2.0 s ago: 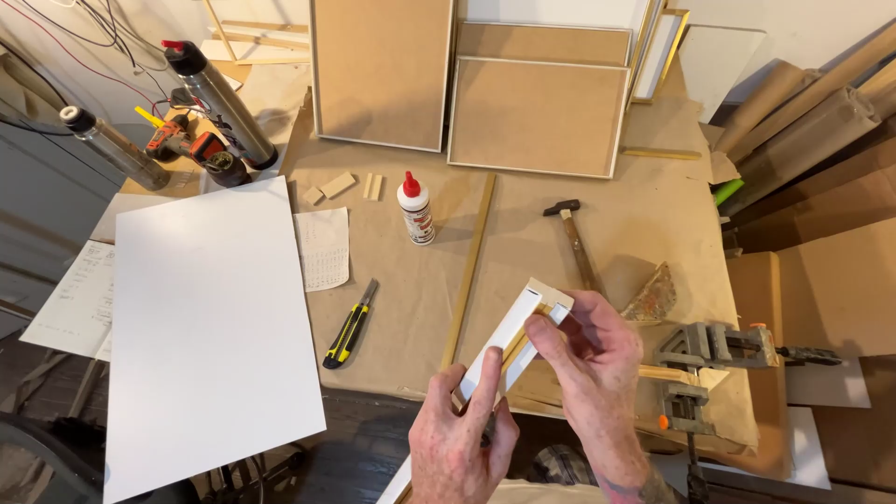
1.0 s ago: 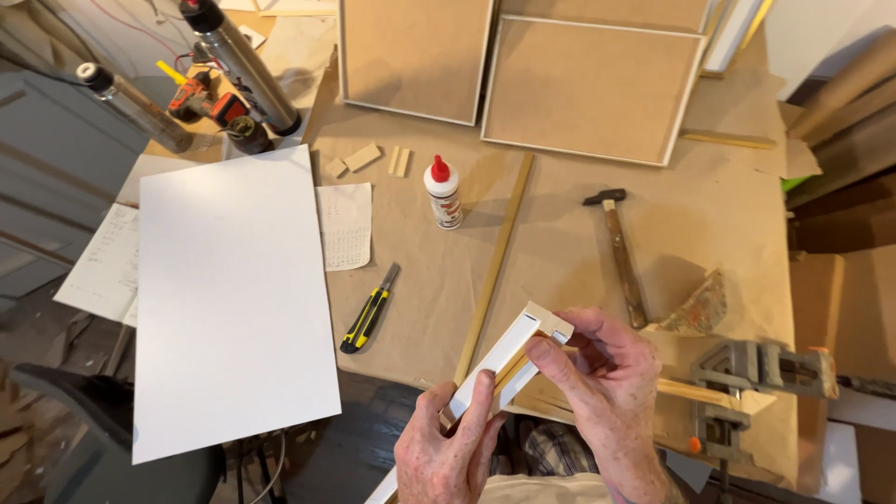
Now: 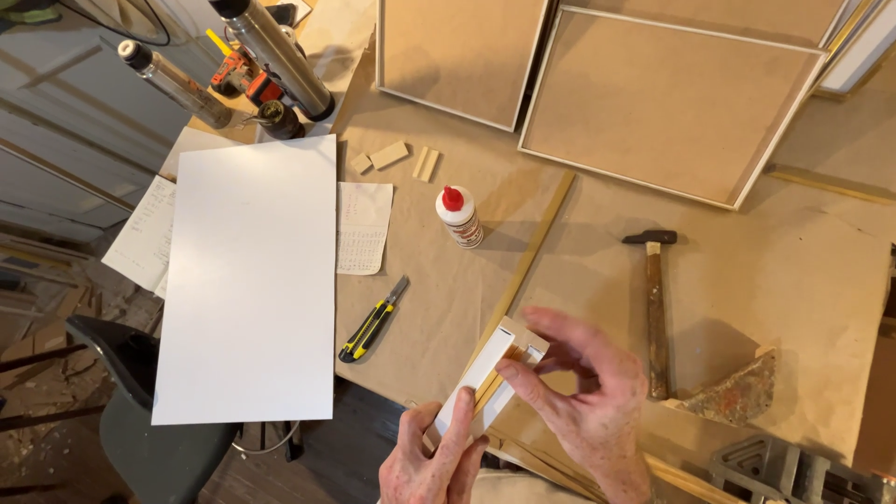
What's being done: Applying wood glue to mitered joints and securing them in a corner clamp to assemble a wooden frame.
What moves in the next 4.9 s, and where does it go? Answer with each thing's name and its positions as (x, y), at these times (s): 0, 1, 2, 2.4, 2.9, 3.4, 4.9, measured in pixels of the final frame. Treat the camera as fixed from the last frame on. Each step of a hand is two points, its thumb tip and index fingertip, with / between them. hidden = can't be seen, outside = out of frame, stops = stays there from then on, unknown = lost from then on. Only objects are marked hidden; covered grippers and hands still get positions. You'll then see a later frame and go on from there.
white glue bottle with red nozzle: (459, 217) (482, 251) outside outside outside outside (403, 210)
long white and gold frame molding: (476, 375) (370, 467) outside outside outside outside outside
short white and gold frame molding: (498, 396) (395, 471) outside outside outside outside outside
left hand: (473, 438)/(464, 394) outside/(365, 491) outside outside outside outside outside
right hand: (500, 368)/(525, 323) (487, 222)/(460, 227) outside outside outside outside/(300, 486) (341, 294)/(327, 296)

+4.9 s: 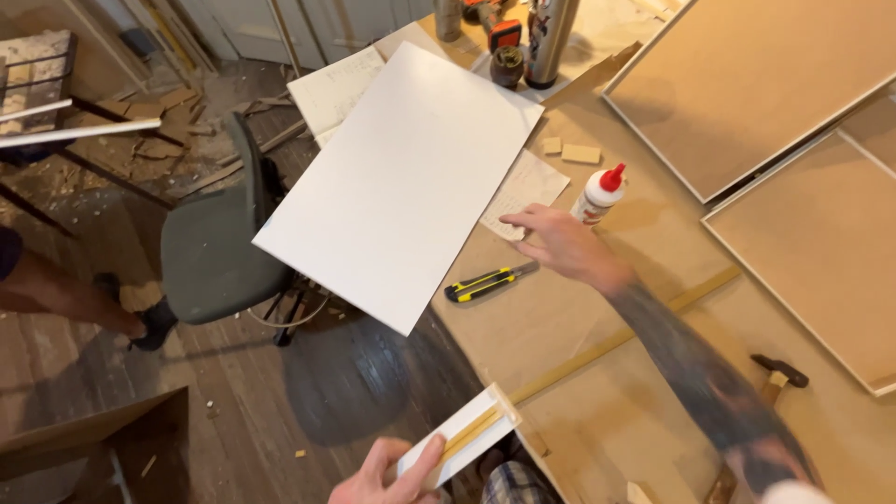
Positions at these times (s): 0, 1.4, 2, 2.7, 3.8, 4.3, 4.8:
long white and gold frame molding: (452, 427) outside outside outside outside outside outside
short white and gold frame molding: (470, 448) outside outside outside outside outside outside
left hand: (424, 476)/(440, 431) outside outside outside outside outside outside
right hand: (533, 235)/(516, 228) outside outside outside outside outside outside

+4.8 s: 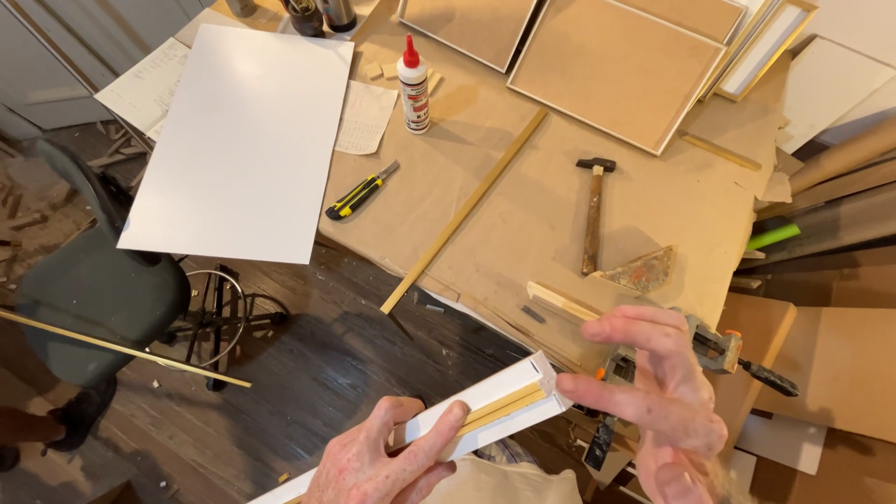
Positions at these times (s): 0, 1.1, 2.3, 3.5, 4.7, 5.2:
long white and gold frame molding: (434, 414) (507, 408) (405, 412) (752, 263) (706, 242) (702, 244)
short white and gold frame molding: (473, 437) (525, 437) (489, 438) (655, 325) (568, 301) (563, 297)
left hand: (447, 456)/(454, 407) (490, 465)/(511, 409) (590, 457)/(663, 446) (665, 347)/(695, 342) (600, 313)/(603, 310) (606, 319)/(595, 311)
right hand: (673, 476)/(560, 386) (617, 397)/(652, 377) (693, 415)/(667, 355) (745, 254)/(791, 228) (703, 232)/(749, 206) (692, 236)/(742, 207)

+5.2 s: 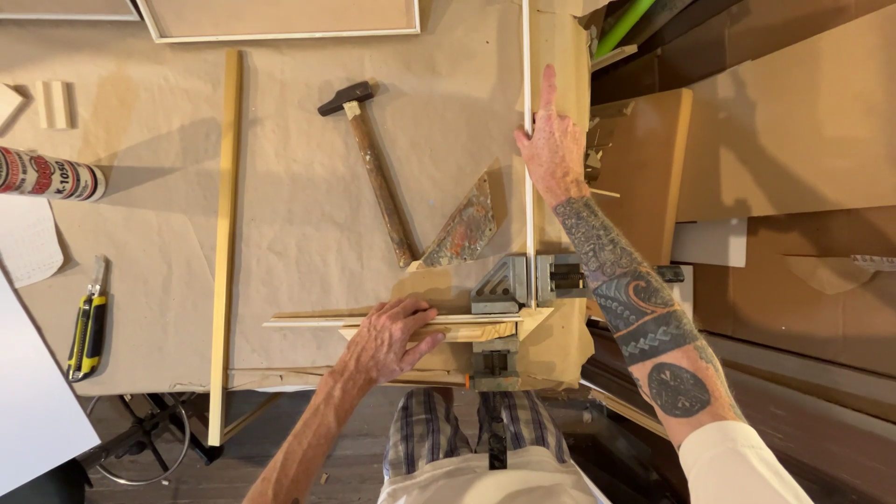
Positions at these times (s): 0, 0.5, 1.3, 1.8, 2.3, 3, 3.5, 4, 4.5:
long white and gold frame molding: (528, 140) (518, 120) (518, 120) (518, 120) (518, 120) (518, 120) (518, 120) (526, 153) (525, 165)
paint-stained triangular plate: (466, 228) (466, 228) (466, 228) (466, 228) (466, 228) (466, 228) (467, 222) (500, 276) (508, 278)
left hand: (441, 336)/(435, 315) (360, 336)/(383, 278) outside outside outside outside (448, 236)/(444, 206) (483, 284)/(486, 247) (495, 285)/(501, 250)
right hand: (516, 130)/(552, 64) (577, 167)/(539, 137) outside outside outside outside (502, 470)/(491, 431) (537, 202)/(554, 164) (532, 202)/(551, 161)

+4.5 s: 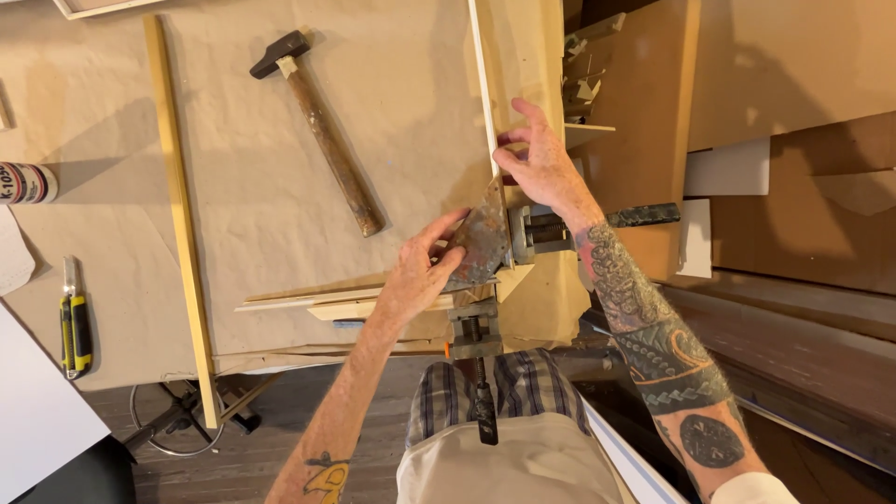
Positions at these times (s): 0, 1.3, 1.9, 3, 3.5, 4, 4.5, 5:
long white and gold frame molding: (487, 112) (461, 140) stops
paint-stained triangular plate: (479, 242) (466, 256) (483, 232) stops
black clamp screw handle: (486, 413) (486, 413) (486, 413) (489, 413) (489, 411) (488, 412) (486, 405) (485, 387)
left hand: (461, 253)/(467, 213) (398, 319)/(411, 288) (414, 328)/(457, 306) (466, 305)/(472, 293) (463, 301)/(472, 290) (462, 302)/(470, 291) stops
right hand: (496, 154)/(516, 103) (465, 267)/(430, 219) (581, 359)/(580, 334) (499, 412)/(474, 411) (503, 412)/(479, 404) (503, 410)/(474, 419) (498, 401)/(470, 410) (460, 377)/(482, 401)

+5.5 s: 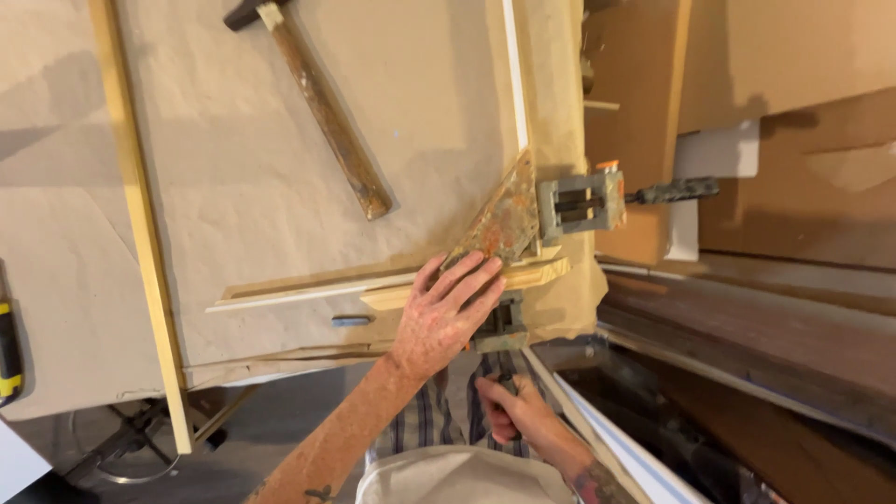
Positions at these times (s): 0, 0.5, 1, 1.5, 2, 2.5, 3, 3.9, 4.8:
long white and gold frame molding: (515, 84) (515, 84) (543, 75) (558, 60) (576, 48) stops
black clamp screw handle: (507, 388) (508, 414) stops
black clamp screw handle: (679, 190) (679, 190) (679, 190) (679, 190) (676, 198) stops
left hand: (487, 295)/(503, 283) (521, 306)/(538, 255) (521, 303)/(537, 249) (526, 294)/(547, 250) (541, 294)/(541, 252) (541, 294)/(542, 252) (541, 293)/(540, 251) (546, 292)/(544, 248) (551, 280)/(547, 250)
right hand: (479, 389)/(507, 413) (529, 61)/(542, 41) (514, 61)/(529, 40) (526, 73)/(541, 51) (683, 206)/(677, 188) (675, 225)/(670, 179) (673, 224)/(668, 183) (675, 224)/(657, 187) (675, 210)/(657, 196)

